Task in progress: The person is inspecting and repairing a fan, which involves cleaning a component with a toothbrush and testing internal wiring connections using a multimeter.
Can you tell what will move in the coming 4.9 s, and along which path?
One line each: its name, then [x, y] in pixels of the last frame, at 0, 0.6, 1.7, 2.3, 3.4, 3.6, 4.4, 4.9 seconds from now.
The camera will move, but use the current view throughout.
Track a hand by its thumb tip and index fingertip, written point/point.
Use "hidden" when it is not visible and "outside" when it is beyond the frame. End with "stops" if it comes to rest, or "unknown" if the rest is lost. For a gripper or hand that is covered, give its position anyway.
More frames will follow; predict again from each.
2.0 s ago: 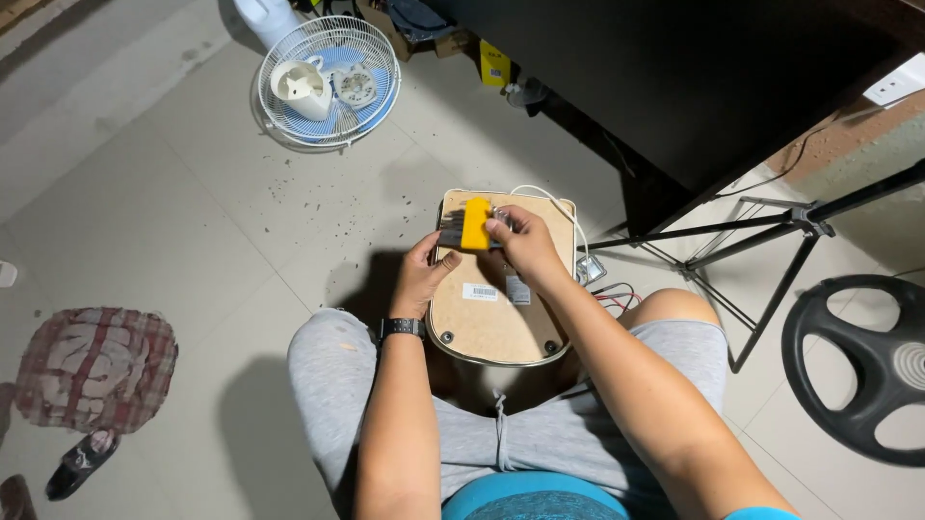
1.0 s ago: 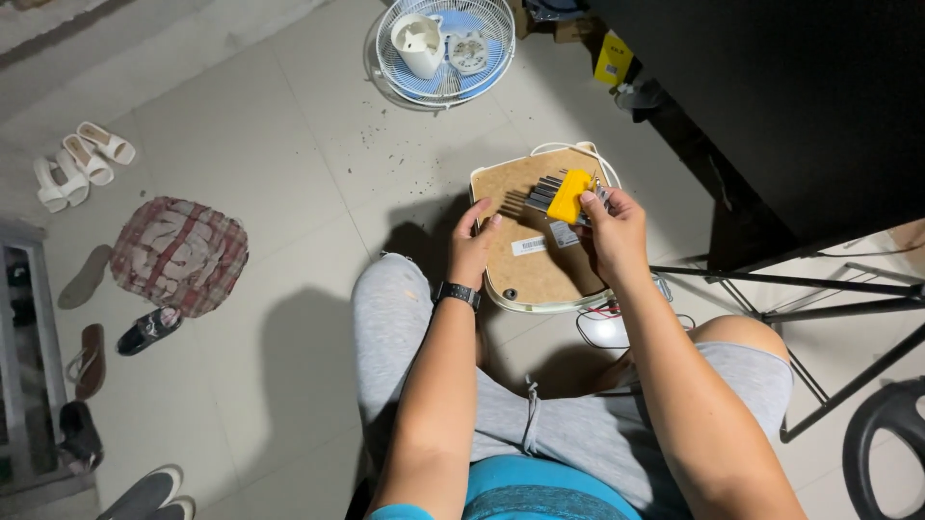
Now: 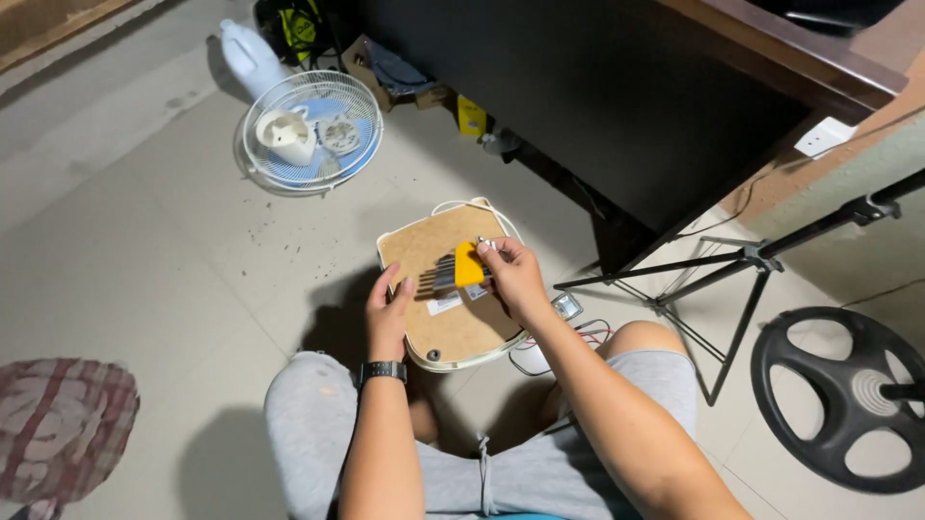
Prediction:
hex key set in yellow holder: [467, 264] [478, 267] [529, 244] [527, 246] [522, 243] [513, 228] [533, 198] [551, 224]
white fan body with brown base and exposed motor: [452, 289] [453, 296] [458, 301] [456, 301] [461, 298] [464, 290] [450, 239] [474, 239]
left hand: [411, 279]/[392, 264] [410, 285]/[392, 268] [409, 292]/[393, 275] [409, 291]/[391, 273] [414, 286]/[397, 269] [414, 279]/[379, 265] [400, 246]/[401, 240] [432, 232]/[428, 214]
right hand: [480, 242]/[482, 251] [496, 237]/[490, 248] [554, 212]/[542, 225] [550, 212]/[538, 227] [545, 217]/[533, 227] [535, 215]/[532, 211] [564, 190]/[552, 192] [569, 215]/[567, 212]

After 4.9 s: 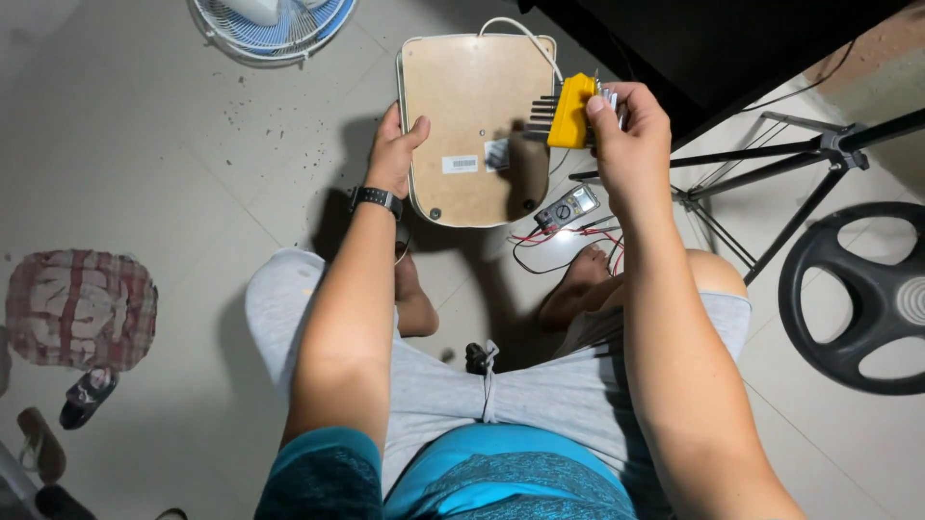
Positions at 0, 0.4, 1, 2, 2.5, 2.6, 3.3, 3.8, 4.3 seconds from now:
hex key set in yellow holder: [572, 113] [550, 174] [508, 231] [524, 215] [500, 221] [497, 221] [483, 214] [498, 207] [562, 190]
white fan body with brown base and exposed motor: [477, 130] [476, 143] [491, 155] [476, 149] [458, 143] [455, 143] [470, 141] [489, 132] [522, 172]
left hand: [425, 123]/[420, 99] [420, 132]/[404, 109] [432, 142]/[417, 119] [423, 138]/[408, 119] [401, 140]/[388, 124] [397, 141]/[385, 125] [408, 136]/[395, 119] [421, 128]/[406, 112] [487, 163]/[460, 135]
right hand: [596, 100]/[594, 95] [562, 166]/[553, 139] [509, 210]/[497, 169] [529, 197]/[513, 173] [505, 201]/[486, 167] [503, 200]/[483, 167] [493, 195]/[474, 153] [504, 186]/[488, 143] [571, 173]/[560, 154]

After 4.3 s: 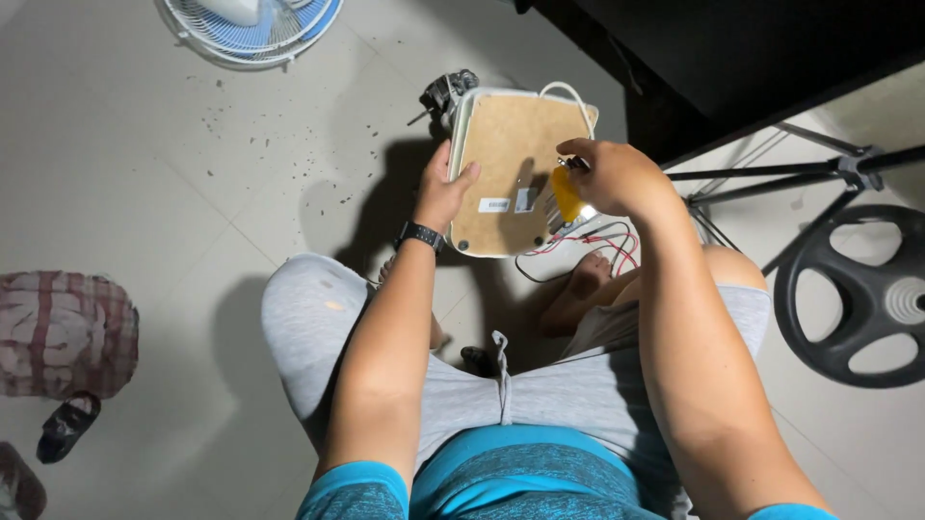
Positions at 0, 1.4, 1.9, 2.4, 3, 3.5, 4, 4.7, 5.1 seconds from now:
hex key set in yellow holder: [567, 192] [536, 188] [466, 116] [455, 81] outside hidden hidden hidden hidden
white fan body with brown base and exposed motor: [516, 170] [506, 259] outside stops
left hand: [486, 164]/[456, 136] [479, 199]/[466, 163] [455, 110]/[452, 95] [455, 92]/[450, 90] outside unknown
right hand: [576, 175]/[563, 155] [553, 175]/[542, 171] [491, 101]/[489, 94] [459, 28]/[461, 45] outside unknown

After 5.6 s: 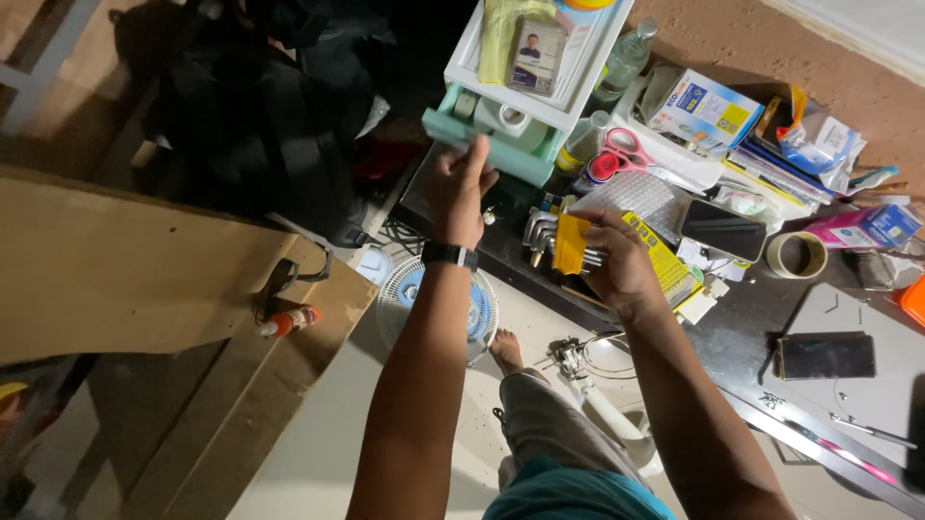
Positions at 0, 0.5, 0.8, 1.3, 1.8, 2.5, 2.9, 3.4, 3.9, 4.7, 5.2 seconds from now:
hex key set in yellow holder: [568, 243] [563, 192] [551, 203] [520, 205] [469, 170] [473, 152] [473, 152] hidden hidden hidden hidden
mint green drawer with tools: [508, 140] [520, 133] [509, 145] [476, 169] [456, 181] [463, 176] [469, 183] [476, 163] [442, 142] hidden hidden
small pale round piece: hidden hidden hidden hidden hidden [485, 200] [538, 238] [548, 238] [564, 260] hidden hidden
left hand: [479, 134]/[466, 149] [516, 128]/[504, 128] [513, 128]/[473, 135] [467, 185]/[446, 180] [447, 200]/[425, 195] [452, 198]/[432, 189] [463, 204]/[431, 194] [474, 166]/[451, 174] [475, 214]/[463, 214] [536, 380]/[523, 347] [608, 393]/[607, 378]
right hand: [589, 235]/[576, 211] [584, 192]/[584, 173] [574, 211]/[575, 184] [539, 217]/[543, 195] [478, 191]/[480, 176] [491, 218]/[491, 205] [542, 241]/[536, 233] [557, 249]/[551, 242] [568, 268]/[561, 258] [676, 355]/[673, 353] [727, 336]/[741, 334]

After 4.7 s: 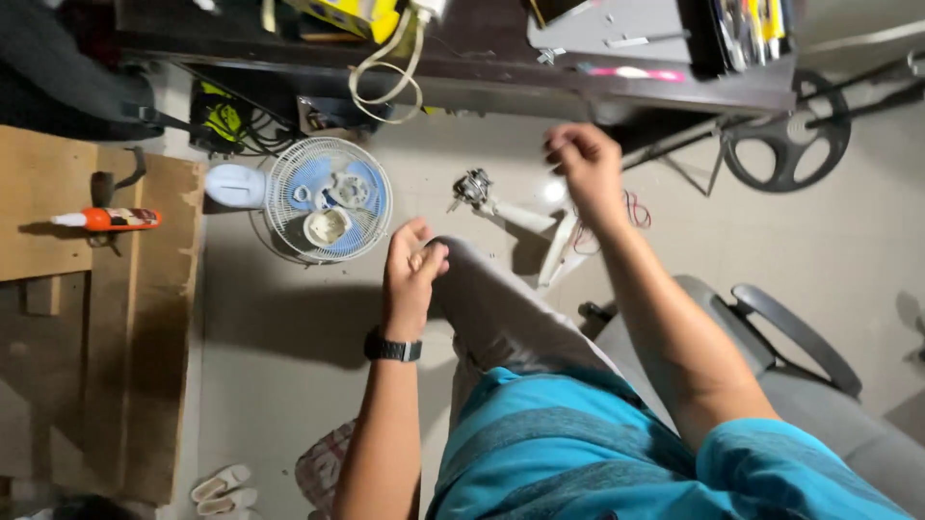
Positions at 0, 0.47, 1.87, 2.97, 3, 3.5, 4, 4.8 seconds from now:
left hand: [441, 243]/[420, 223] [524, 215]/[522, 203] [494, 158]/[492, 144] [477, 158]/[541, 186] [480, 158]/[535, 186] [570, 178]/[544, 139] [490, 226]/[495, 192] [405, 313]/[407, 276]
right hand: [553, 139]/[549, 140] [628, 93]/[637, 83] [514, 177]/[494, 159] [559, 212]/[563, 234] [563, 201]/[560, 222] [589, 181]/[539, 172] [522, 303]/[470, 283] [476, 352]/[434, 363]

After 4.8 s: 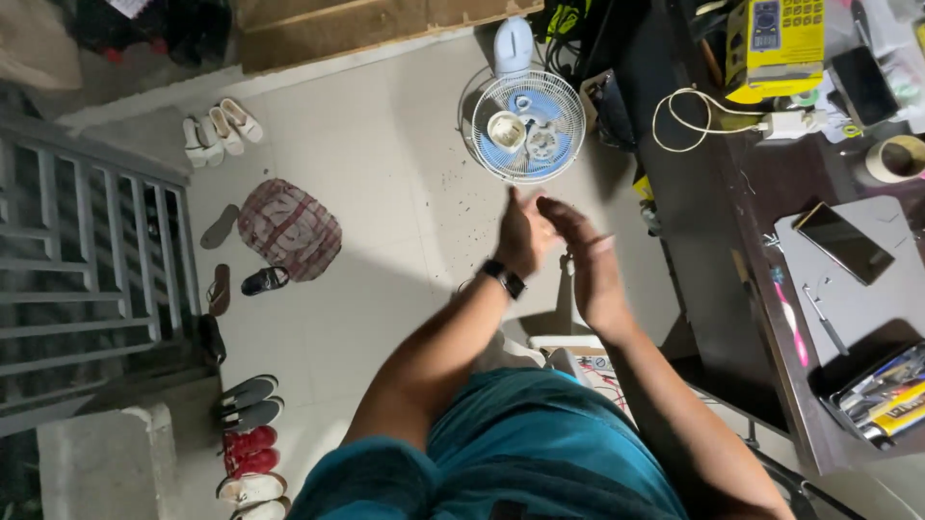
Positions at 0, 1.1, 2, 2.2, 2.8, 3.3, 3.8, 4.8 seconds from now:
black tray of pens and tools: [879, 397] [879, 397] [868, 394] [865, 393] [865, 372] [865, 407] stops
yellow multimeter box: [776, 46] [776, 46] [776, 46] [776, 46] [776, 46] [776, 46] [776, 46] outside
left hand: [525, 194]/[550, 190] [755, 319]/[727, 356] [713, 353]/[705, 355] [705, 347]/[698, 350] [660, 191]/[637, 193] [681, 177]/[661, 181] [669, 191]/[649, 191] [677, 188]/[645, 193]
right hand: [608, 239]/[550, 215] [774, 349]/[754, 359] [804, 389]/[902, 426] [817, 391]/[899, 422] [823, 370]/[914, 393] [804, 199]/[833, 185] [769, 119]/[800, 98] outside

